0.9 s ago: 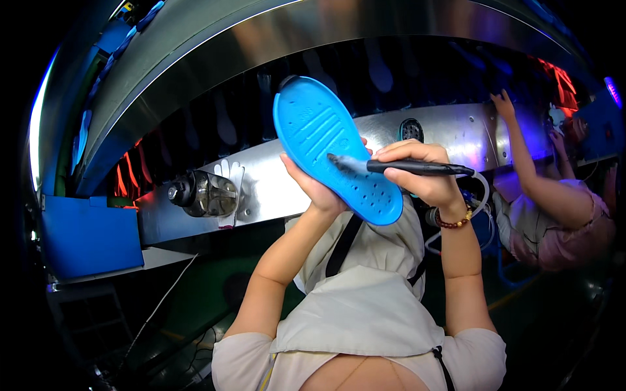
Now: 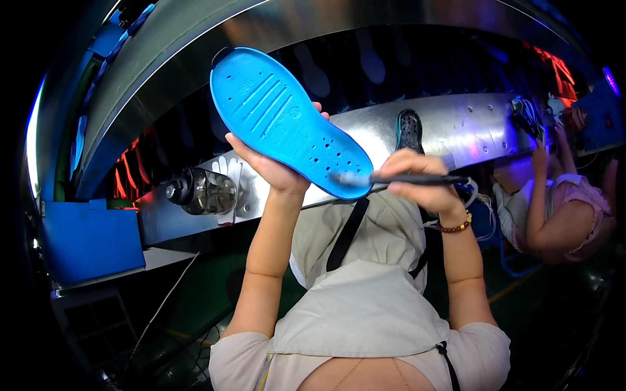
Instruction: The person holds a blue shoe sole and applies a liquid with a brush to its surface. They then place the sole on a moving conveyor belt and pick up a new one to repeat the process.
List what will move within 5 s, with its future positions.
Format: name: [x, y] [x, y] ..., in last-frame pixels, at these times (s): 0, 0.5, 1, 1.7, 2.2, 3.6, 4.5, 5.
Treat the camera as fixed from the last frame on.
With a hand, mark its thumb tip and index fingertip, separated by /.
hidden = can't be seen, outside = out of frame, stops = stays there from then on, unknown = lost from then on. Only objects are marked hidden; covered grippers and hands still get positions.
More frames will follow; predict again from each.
blue shoe sole: [286, 122] [341, 100] [380, 165] [349, 169] [338, 164] [327, 109] [368, 175] [362, 188]
black-handled brush with hose: [403, 180] [388, 179] [419, 215] [417, 183] [387, 163] [384, 194] [391, 228] [417, 201]
left hand: [225, 139]/[286, 90] [300, 142]/[344, 120] [345, 149]/[372, 163] [297, 145]/[331, 153] [296, 139]/[352, 130] [291, 138]/[327, 117] [341, 153]/[365, 159] [344, 171]/[359, 172]
right hand: [389, 192]/[384, 177] [387, 185]/[378, 171] [408, 229]/[395, 219] [409, 196]/[400, 183] [375, 168]/[369, 155] [382, 203]/[380, 187] [387, 234]/[374, 229] [409, 211]/[398, 202]

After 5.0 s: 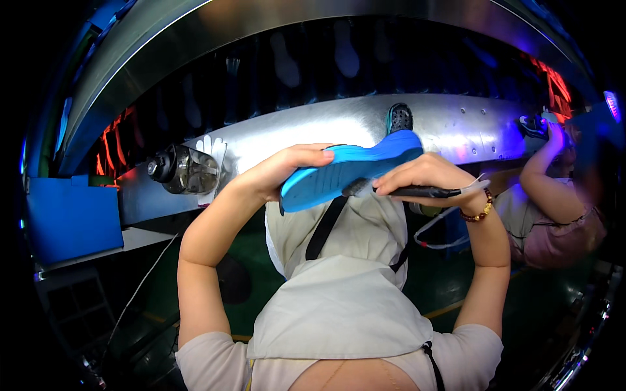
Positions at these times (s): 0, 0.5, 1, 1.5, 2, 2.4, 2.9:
blue shoe sole: [352, 172] [339, 144] [84, 80] [58, 110] [58, 110] hidden hidden
black-handled brush with hose: [406, 191] [430, 113] [439, 153] [419, 146] [431, 151] [396, 156] [359, 147]
blue shoe sole: hidden hidden outside outside outside [307, 146] [342, 153]
left hand: [335, 154]/[348, 158] [303, 133]/[341, 136] [65, 140]/[88, 79] outside [201, 43]/[207, 24] [281, 144]/[322, 136] [302, 139]/[346, 131]
right hand: [397, 200]/[386, 191] [416, 105]/[412, 96] [445, 149]/[434, 140] [429, 141]/[416, 135] [433, 152]/[430, 138] [396, 161]/[387, 148] [348, 144]/[346, 132]

